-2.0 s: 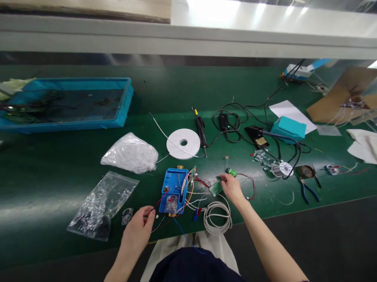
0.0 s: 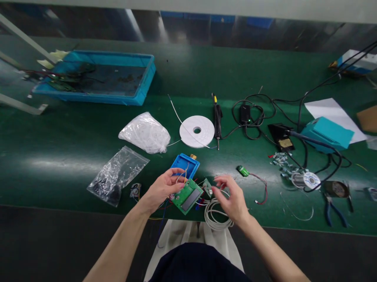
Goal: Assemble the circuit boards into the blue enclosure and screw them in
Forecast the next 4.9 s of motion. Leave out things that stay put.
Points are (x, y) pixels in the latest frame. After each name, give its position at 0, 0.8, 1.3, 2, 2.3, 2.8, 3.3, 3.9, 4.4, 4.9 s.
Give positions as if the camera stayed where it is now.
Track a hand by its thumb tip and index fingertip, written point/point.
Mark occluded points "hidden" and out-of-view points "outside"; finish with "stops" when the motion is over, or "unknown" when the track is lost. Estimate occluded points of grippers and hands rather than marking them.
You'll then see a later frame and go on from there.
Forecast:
small green circuit board: (208, 188) (208, 174) (214, 169) (220, 174) (225, 170) (200, 175) (210, 165) (215, 168) (189, 169) (187, 168)
green circuit board with LCD: (187, 197) (183, 198) (183, 198) (180, 197) (188, 191) (182, 193) (185, 194) (180, 186) (180, 194) (190, 184)
left hand: (186, 185)/(184, 173) (181, 186)/(181, 171) (182, 185)/(182, 170) (176, 183)/(176, 171) (178, 185)/(178, 178) (174, 179)/(172, 174) (176, 183)/(168, 176) (175, 181)/(176, 173) (174, 185)/(175, 172) (161, 172)/(163, 169)
right hand: (213, 190)/(213, 182) (209, 180)/(213, 170) (213, 176)/(221, 165) (211, 180)/(225, 174) (218, 177)/(228, 173) (198, 182)/(205, 175) (203, 173)/(216, 167) (209, 175)/(219, 170) (187, 176)/(193, 169) (192, 175)/(190, 168)

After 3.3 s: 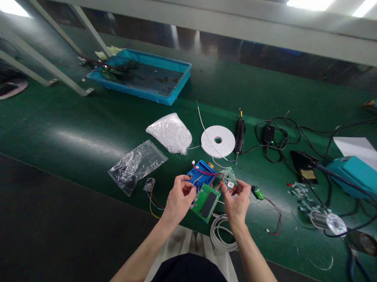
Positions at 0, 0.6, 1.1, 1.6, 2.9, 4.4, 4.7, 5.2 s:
blue plastic enclosure: (200, 179) (200, 179) (200, 179) (197, 186) (198, 182) (196, 185) stops
small green circuit board: (229, 179) (233, 182) (206, 177) (202, 174) (203, 174) (207, 178) stops
green circuit board with LCD: (206, 203) (201, 193) (200, 202) (209, 194) (192, 190) (196, 185) (197, 183) (200, 183)
left hand: (197, 189)/(190, 180) (196, 186)/(197, 178) (195, 191)/(196, 177) (185, 174)/(187, 172) (196, 172)/(196, 169) (197, 173)/(206, 170) stops
right hand: (224, 185)/(237, 183) (229, 189)/(239, 187) (206, 184)/(213, 178) (210, 184)/(210, 177) (204, 181)/(209, 175) (194, 204)/(192, 212) (209, 202)/(203, 212) (209, 187)/(211, 180)

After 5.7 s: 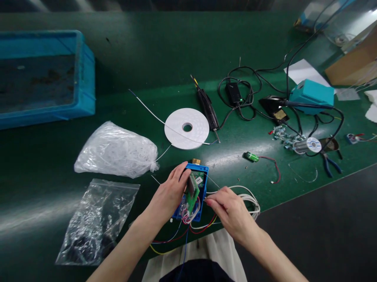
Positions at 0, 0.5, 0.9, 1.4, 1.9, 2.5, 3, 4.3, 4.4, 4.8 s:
small green circuit board: (198, 179) (200, 179) (185, 179) (187, 178) (188, 177) (187, 173) (188, 172) (194, 177) stops
green circuit board with LCD: (192, 192) (196, 191) (201, 186) (200, 183) (200, 181) (199, 177) (202, 175) (182, 215) stops
left hand: (182, 184)/(192, 172) (182, 185)/(194, 172) (182, 192)/(183, 174) (183, 188)/(181, 173) (184, 184)/(183, 173) (184, 181)/(183, 168) (190, 175)/(184, 175) stops
right hand: (209, 198)/(206, 205) (207, 189)/(202, 182) (203, 186)/(195, 176) (203, 187)/(198, 174) (203, 186)/(196, 178) (200, 184)/(193, 177) (201, 185)/(195, 179) (187, 190)/(184, 205) (191, 193)/(188, 198) (202, 183)/(211, 177)

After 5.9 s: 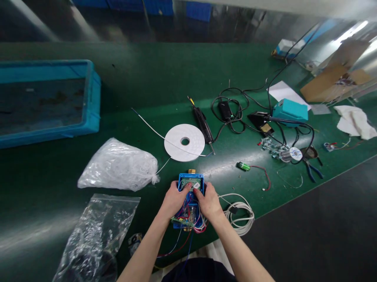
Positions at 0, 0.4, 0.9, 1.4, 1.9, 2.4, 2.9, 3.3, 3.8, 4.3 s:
black electric screwdriver: (203, 125) (203, 125) (203, 125) (206, 118) (262, 153) (263, 160) (263, 156) (246, 158) (244, 160) (240, 159)
left hand: (190, 183)/(184, 184) (192, 186)/(184, 184) (188, 181)/(184, 184) (188, 181)/(184, 183) (190, 182)/(178, 174) (186, 185)/(182, 181) (181, 187)/(184, 185) (187, 191)/(189, 185) (186, 192)/(189, 192) (186, 191)/(187, 189)
right hand: (198, 189)/(200, 186) (199, 200)/(204, 188) (210, 143)/(210, 141) (205, 112)/(206, 114) (251, 151)/(251, 145) (248, 162)/(252, 154) (266, 151)/(269, 136) (233, 158)/(236, 145) (232, 159)/(234, 145) (226, 160)/(229, 146)

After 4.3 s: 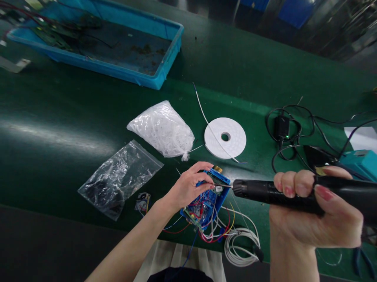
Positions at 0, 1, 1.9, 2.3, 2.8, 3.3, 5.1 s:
black electric screwdriver: (305, 193) (292, 190) (293, 190) (291, 190) (292, 192) (283, 191) (277, 205)
left hand: (213, 186)/(215, 185) (205, 187)/(206, 172) (206, 186)/(209, 183) (208, 185)/(210, 187) (208, 188)/(205, 168) (211, 183)/(208, 174) (213, 181)/(207, 179)
right hand: (316, 191)/(331, 175) (299, 188)/(311, 170) (311, 195)/(320, 173) (307, 195)/(316, 172) (305, 198)/(317, 176) (277, 187)/(290, 170) (266, 201)/(286, 186)

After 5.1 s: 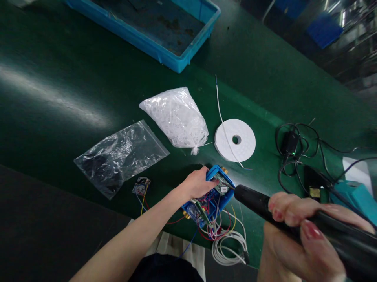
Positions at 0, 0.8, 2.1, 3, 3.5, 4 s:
blue plastic enclosure: (210, 197) (216, 197) (220, 202) (216, 200) (212, 198) (210, 197)
black electric screwdriver: (306, 226) (341, 258) (369, 271) (340, 250) (327, 242) (317, 237)
left hand: (219, 182)/(212, 178) (223, 176)/(216, 163) (231, 181)/(234, 180) (231, 191)/(233, 194) (222, 176)/(219, 162) (223, 178)/(218, 171)
right hand: (299, 220)/(331, 211) (320, 237)/(333, 237) (359, 259)/outside outside (343, 249)/(376, 241) (316, 234)/(343, 233)

